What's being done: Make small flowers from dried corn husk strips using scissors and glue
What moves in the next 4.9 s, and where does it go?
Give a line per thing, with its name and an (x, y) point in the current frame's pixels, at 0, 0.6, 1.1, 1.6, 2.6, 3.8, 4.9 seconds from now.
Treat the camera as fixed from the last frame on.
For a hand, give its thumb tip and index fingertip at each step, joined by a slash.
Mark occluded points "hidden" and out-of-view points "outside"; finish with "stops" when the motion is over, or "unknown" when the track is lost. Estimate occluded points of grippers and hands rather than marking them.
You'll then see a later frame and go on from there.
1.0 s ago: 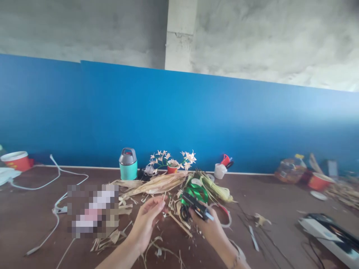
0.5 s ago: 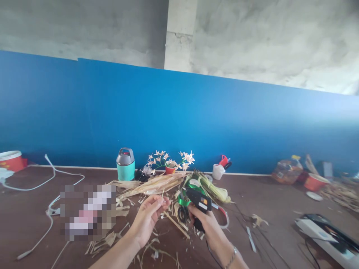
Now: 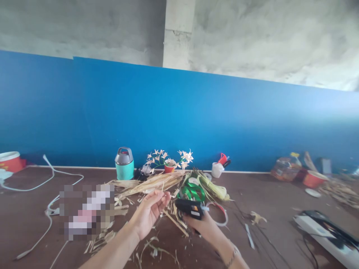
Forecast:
black hot glue gun: (190, 208) (200, 202) (196, 208) (187, 217) (182, 222) (191, 222) (215, 226)
small corn husk flower on thin stem: (163, 188) (165, 198) (166, 207) (167, 213) (168, 210) (166, 212) (142, 201)
left hand: (162, 195)/(161, 197) (170, 222)/(166, 224) (168, 207)/(166, 212) (168, 212)/(166, 218) (167, 212)/(169, 216) (165, 212)/(166, 218) (143, 206)/(141, 212)
right hand: (184, 216)/(188, 221) (192, 203)/(196, 210) (187, 211)/(188, 213) (183, 222)/(182, 219) (186, 222)/(180, 218) (187, 226)/(185, 224) (164, 218)/(162, 222)

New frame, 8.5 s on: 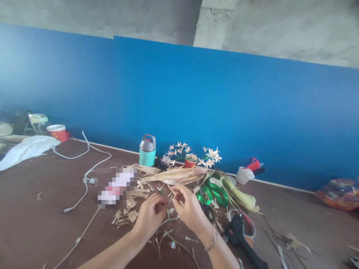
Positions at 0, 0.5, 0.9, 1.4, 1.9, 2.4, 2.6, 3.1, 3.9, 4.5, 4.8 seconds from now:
small corn husk flower on thin stem: (169, 197) (170, 197) (170, 197) (170, 197) (169, 196) (171, 199) (170, 200) (170, 199) (171, 205) stops
left hand: (164, 205)/(167, 209) (164, 207)/(167, 211) (164, 208)/(168, 211) (165, 207)/(168, 211) (166, 200)/(167, 205) (170, 202)/(168, 207) (170, 204)/(169, 201) (169, 206)/(170, 204) (174, 207)/(170, 211) (174, 206)/(171, 212) (173, 203)/(170, 210)
right hand: (177, 201)/(171, 191) (178, 201)/(171, 192) (178, 201)/(171, 192) (177, 201)/(170, 192) (177, 197)/(173, 188) (174, 195)/(173, 197) (174, 195)/(174, 198) stops

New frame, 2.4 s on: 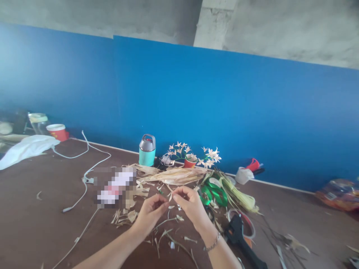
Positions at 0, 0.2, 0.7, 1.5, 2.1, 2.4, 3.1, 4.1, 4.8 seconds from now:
right hand: (174, 195)/(172, 197) (174, 195)/(173, 198) (172, 197)/(172, 201) (173, 199)/(171, 203) (174, 199)/(172, 203) (174, 198)/(173, 201) (173, 196)/(174, 203) (180, 193)/(179, 198) (252, 248)/(247, 233)

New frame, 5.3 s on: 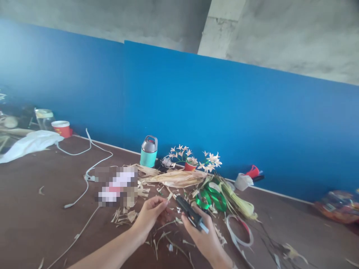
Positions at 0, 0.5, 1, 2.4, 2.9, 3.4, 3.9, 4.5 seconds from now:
black hot glue gun: (221, 232) (205, 226) (186, 218) (186, 218) (186, 218) (186, 218) (188, 216) (221, 225)
small corn husk flower on thin stem: (169, 198) (171, 201) (170, 201) (171, 201) (171, 201) (171, 201) (172, 203) (164, 193)

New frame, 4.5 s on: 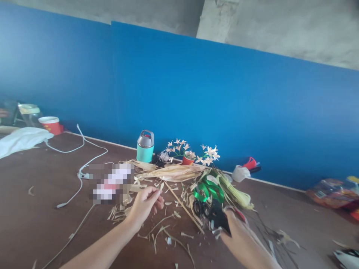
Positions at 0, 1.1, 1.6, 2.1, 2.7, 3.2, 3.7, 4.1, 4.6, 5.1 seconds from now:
black hot glue gun: (218, 217) (235, 232) stops
small corn husk flower on thin stem: (162, 188) (161, 186) (163, 191) (165, 192) (164, 191) (164, 191) (165, 193) stops
small corn husk petal: hidden (165, 200) (168, 192) (166, 192) (167, 190) hidden hidden hidden hidden hidden
left hand: (163, 191)/(162, 196) (162, 189)/(161, 194) (165, 193)/(164, 201) (166, 195)/(165, 204) (165, 194)/(163, 202) (165, 194)/(163, 202) (167, 196)/(164, 204) stops
right hand: (225, 230)/(220, 218) (172, 203)/(166, 202) (171, 192)/(170, 193) (171, 194)/(169, 194) (171, 190)/(168, 191) (175, 189)/(169, 185) (174, 194)/(168, 187) stops

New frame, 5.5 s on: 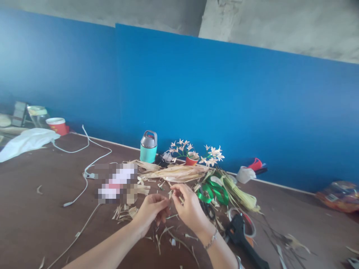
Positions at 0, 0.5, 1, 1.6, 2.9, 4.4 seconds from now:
right hand: (177, 196)/(171, 190) (176, 195)/(172, 190) (176, 196)/(174, 188) (176, 191)/(174, 196) stops

